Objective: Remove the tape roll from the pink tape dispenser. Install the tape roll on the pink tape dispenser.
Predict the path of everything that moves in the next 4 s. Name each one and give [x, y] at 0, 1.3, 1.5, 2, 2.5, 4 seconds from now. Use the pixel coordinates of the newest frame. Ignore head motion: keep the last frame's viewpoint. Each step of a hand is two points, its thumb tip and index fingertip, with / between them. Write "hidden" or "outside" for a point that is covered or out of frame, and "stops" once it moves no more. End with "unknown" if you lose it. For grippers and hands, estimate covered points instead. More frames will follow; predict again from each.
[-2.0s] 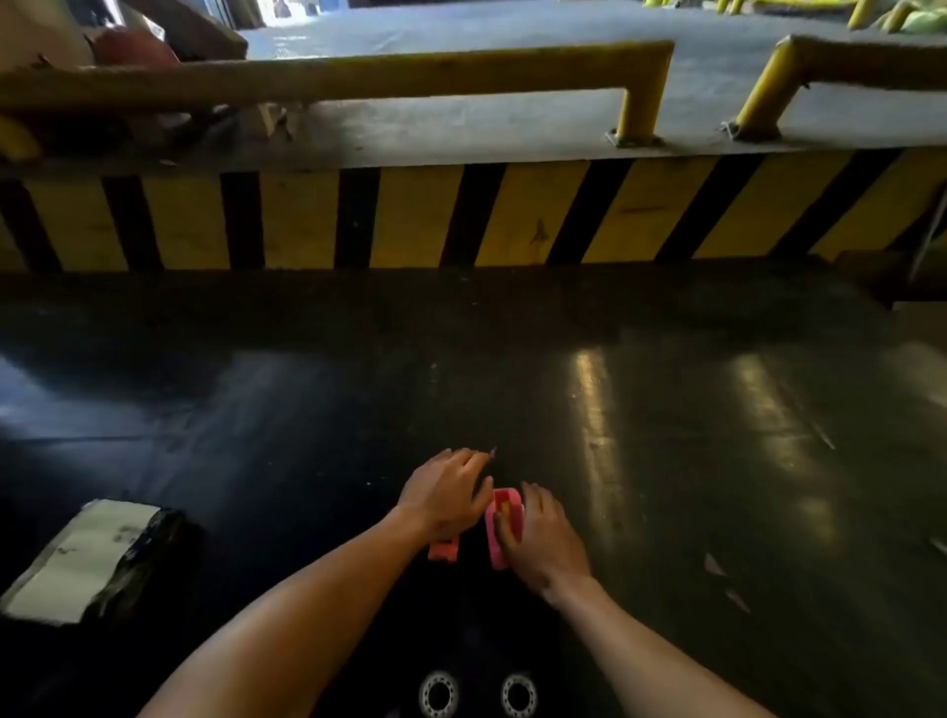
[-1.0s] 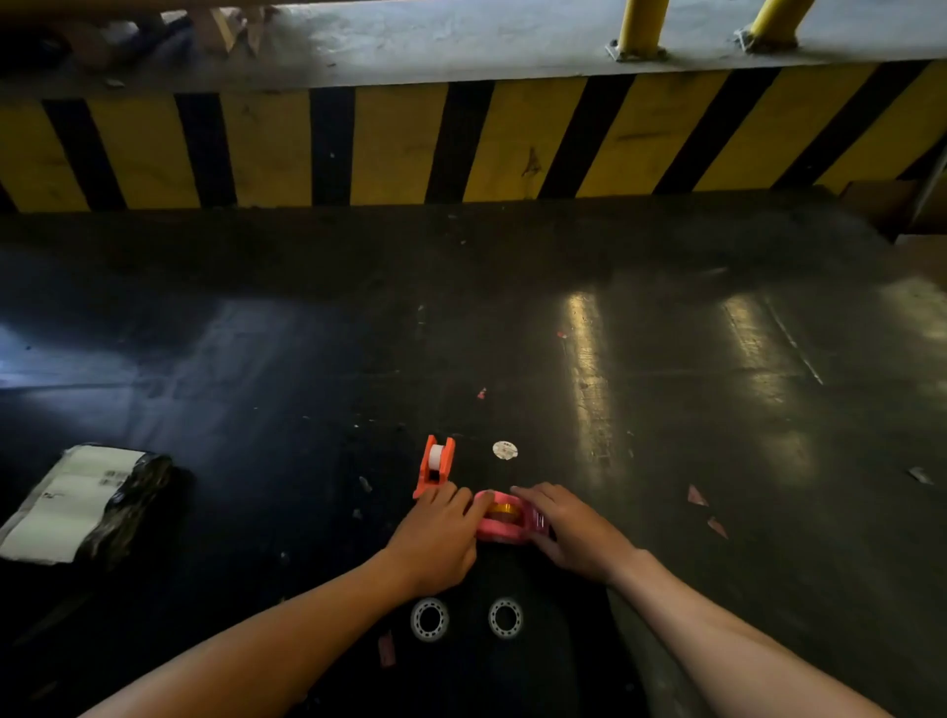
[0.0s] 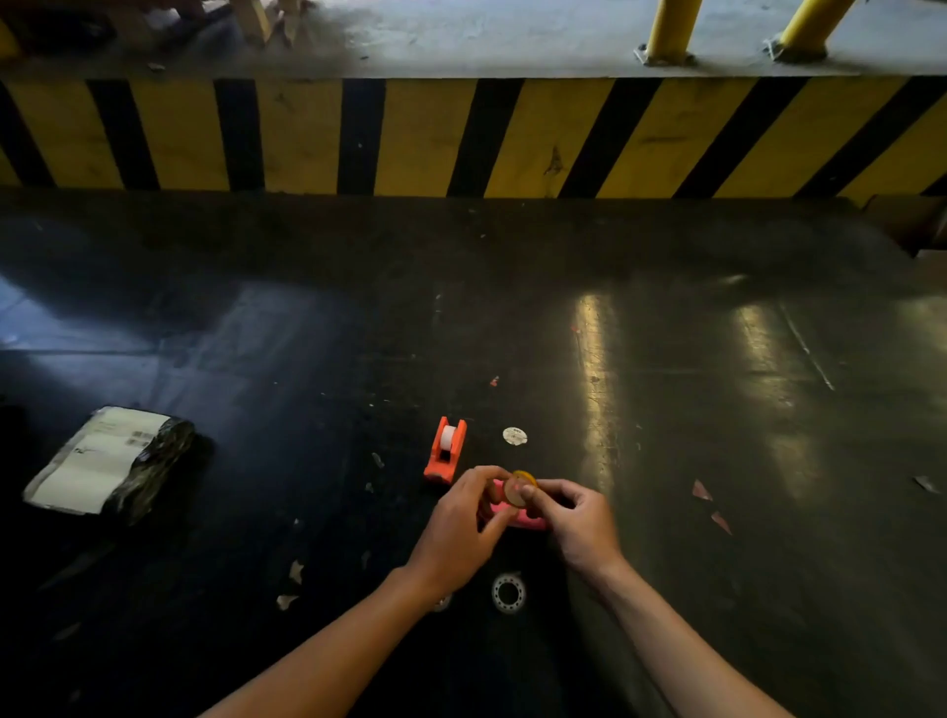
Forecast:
yellowish tape roll: [519, 489] hidden hidden hidden hidden [558, 571]
clear tape roll with white core: [509, 592] [509, 592] [505, 592] [487, 543] [481, 518] [515, 493]
small clear plastic spindle: [513, 490] [460, 528] [461, 531] [467, 534] [473, 522] [511, 497]
left hand: [511, 510]/[511, 475] [461, 535]/[455, 515] [462, 540]/[458, 519] [469, 545]/[462, 522] [477, 533]/[477, 511] [499, 500]/[502, 471]
right hand: [521, 489]/[519, 487] [514, 582]/[504, 555] [501, 582]/[492, 553] [483, 530]/[496, 524] [481, 525]/[482, 516] [523, 495]/[522, 488]

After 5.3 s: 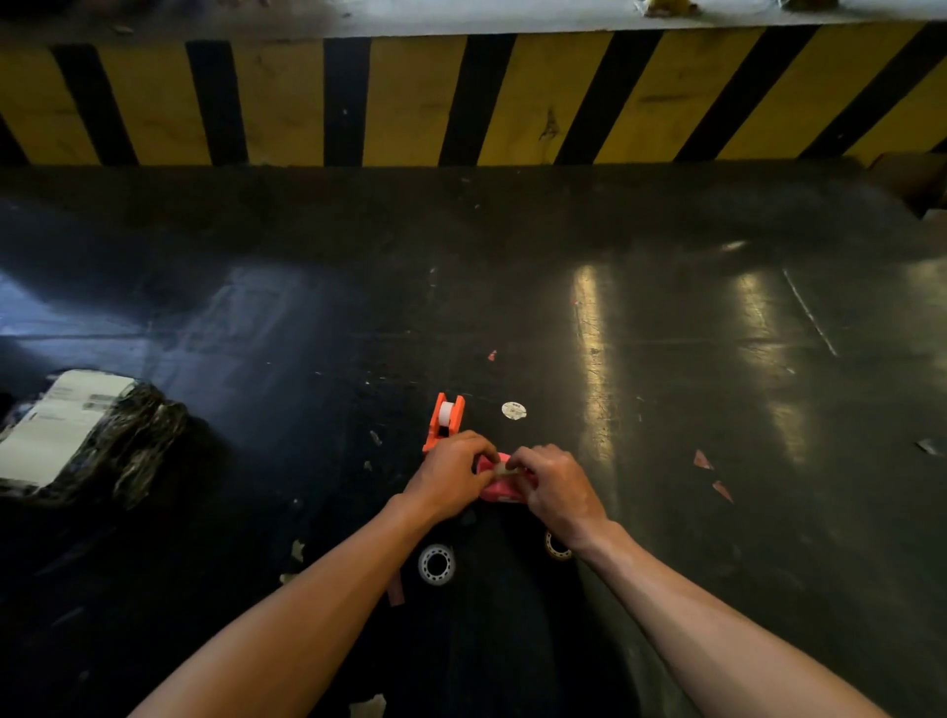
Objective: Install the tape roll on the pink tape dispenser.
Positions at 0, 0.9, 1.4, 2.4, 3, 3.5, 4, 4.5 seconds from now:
left hand: [494, 472]/[497, 456] [502, 471]/[501, 457] [500, 473]/[500, 459] [500, 482]/[498, 467] [494, 470]/[501, 452] [493, 469]/[499, 453] [489, 470]/[500, 451] [407, 485]/[389, 449]
right hand: [510, 476]/[512, 471] [514, 459]/[517, 438] [538, 460]/[535, 465] [551, 472]/[553, 482] [554, 481]/[562, 489] [552, 482]/[551, 493] [559, 497]/[549, 487] [505, 505]/[511, 444]

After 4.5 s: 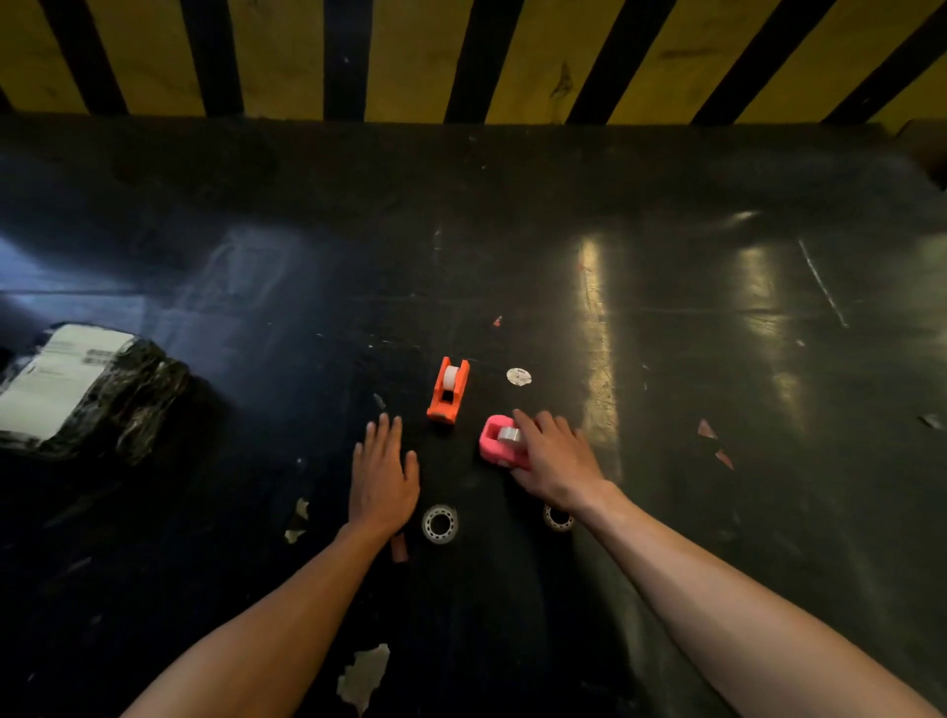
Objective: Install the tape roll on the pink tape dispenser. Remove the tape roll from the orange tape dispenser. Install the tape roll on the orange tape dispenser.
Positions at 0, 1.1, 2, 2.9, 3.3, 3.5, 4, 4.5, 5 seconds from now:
pink tape dispenser: [507, 443] [539, 391] stops
clear tape roll with white core: [509, 437] [541, 380] stops
clear tape roll with white core: [440, 523] [440, 523] [440, 523] [440, 523] [440, 523] [443, 526] [448, 485] [468, 454] [467, 456]
orange tape dispenser body: [450, 391] [457, 391] [494, 447] [500, 445] [510, 449] [507, 453] [489, 479] stops
orange dispenser side plate: [438, 386] [443, 385] [392, 441] [377, 472] stops
thin white tape roll: [451, 378] [457, 377] [483, 427] [424, 460] [422, 477] stops
left hand: [411, 448]/[393, 413] [436, 397]/[451, 385] [413, 454]/[398, 441] [430, 464]/[436, 436] [440, 485]/[446, 444] [462, 544]/[456, 480] [460, 483]/[442, 469] [453, 435]/[469, 449] [468, 447]/[466, 428]
right hand: [509, 469]/[516, 410] [456, 379]/[456, 377] [490, 431]/[491, 413] [498, 434]/[503, 416] [510, 441]/[514, 423] [509, 445]/[512, 426] [487, 469]/[490, 447] [486, 461]/[491, 436] [482, 462]/[487, 432]

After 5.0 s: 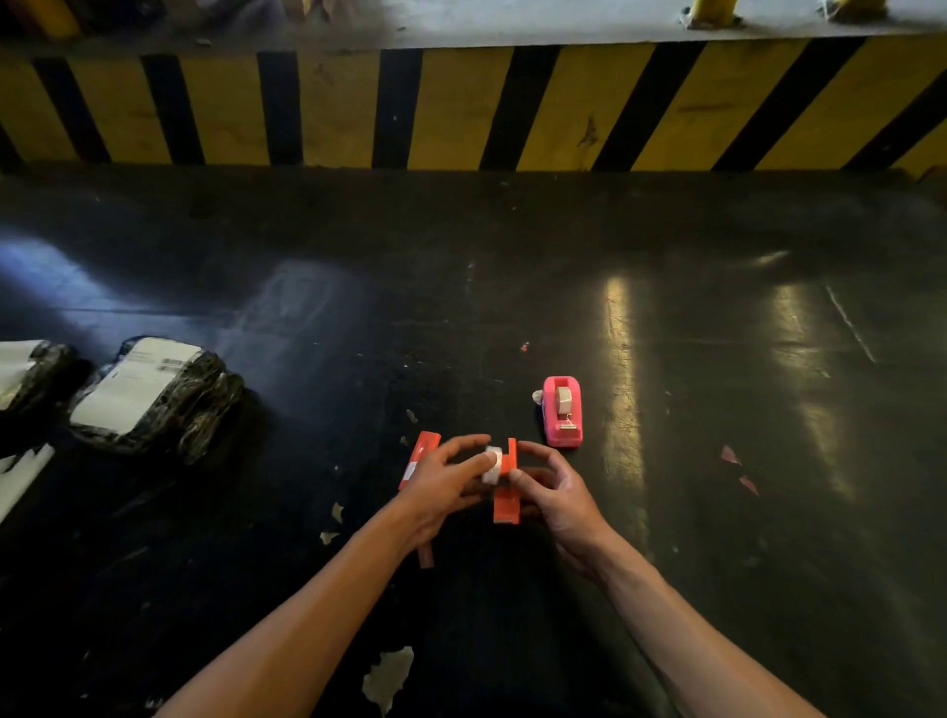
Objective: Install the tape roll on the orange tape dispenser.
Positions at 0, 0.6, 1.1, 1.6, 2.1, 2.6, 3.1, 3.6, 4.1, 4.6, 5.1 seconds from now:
clear tape roll with white core: [493, 465] [509, 468] [519, 462] [507, 463] [502, 468] [501, 466] [500, 465] [497, 464] [485, 454] [474, 532] [470, 530]
orange tape dispenser body: [509, 483] [510, 487] [520, 483] [510, 480] [506, 487] [504, 487] [502, 486] [499, 483] [496, 468] [489, 536] [486, 530]
orange dispenser side plate: [420, 457] [420, 457] [438, 457] [470, 472] [477, 484] [473, 484] [478, 484] [481, 480] [477, 474] [478, 551] hidden
left hand: [494, 456]/[492, 440] [498, 452]/[499, 434] [442, 456]/[442, 431] [481, 461]/[476, 441] [485, 471]/[482, 447] [485, 468]/[481, 445] [484, 466]/[484, 445] [485, 468]/[488, 442] [480, 465]/[465, 438] [481, 549]/[483, 504] [485, 543]/[482, 505]
right hand: [507, 468]/[512, 443] [520, 472]/[513, 456] [530, 470]/[523, 452] [515, 469]/[511, 450] [510, 474]/[506, 455] [508, 472]/[504, 455] [506, 470]/[503, 451] [507, 469]/[502, 451] [490, 500]/[498, 450] [506, 538]/[502, 493] [479, 516]/[484, 480]

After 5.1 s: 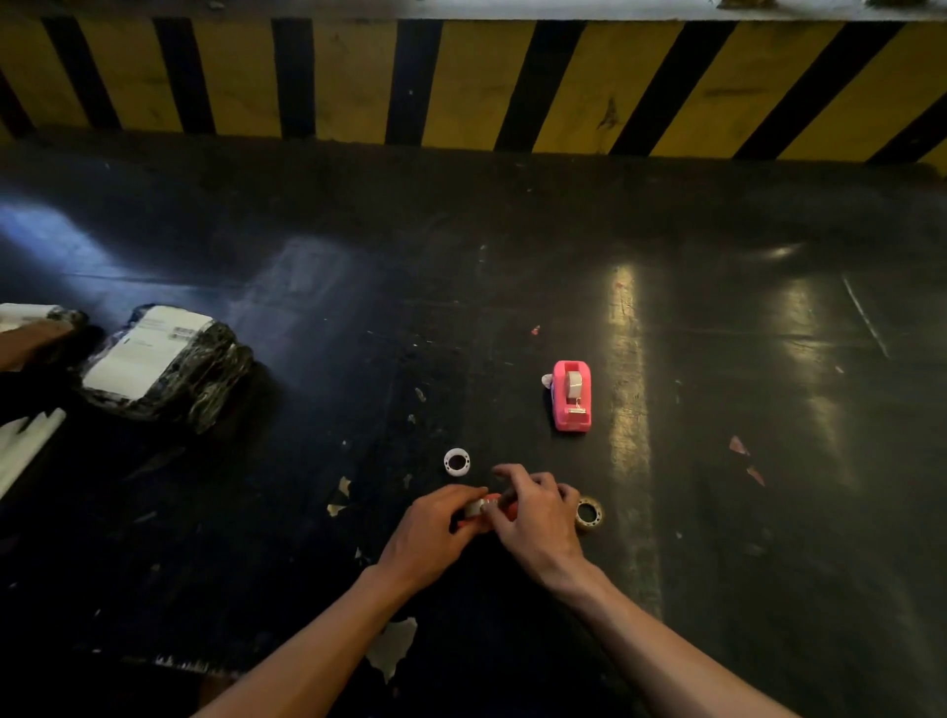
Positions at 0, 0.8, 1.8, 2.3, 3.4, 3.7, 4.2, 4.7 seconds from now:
clear tape roll with white core: [476, 508] [478, 510] [487, 508] [486, 507] [487, 508] [485, 509] [500, 473] [509, 378]
orange tape dispenser body: [493, 508] [491, 513] [504, 510] [505, 510] [502, 512] [498, 512] [503, 486] [508, 384]
orange dispenser side plate: hidden hidden [500, 524] [501, 523] [497, 526] [494, 525] [492, 491] [497, 384]
left hand: [491, 520]/[489, 483] [487, 523]/[487, 485] [486, 524]/[489, 480] [486, 523]/[490, 481] [480, 524]/[489, 476] [440, 512]/[433, 461] [422, 499]/[400, 461] [422, 500]/[399, 464]
right hand: [487, 493]/[492, 459] [491, 499]/[488, 490] [539, 497]/[532, 485] [548, 500]/[543, 491] [550, 518]/[534, 503] [516, 516]/[520, 465] [499, 507]/[503, 452] [491, 396]/[523, 371]

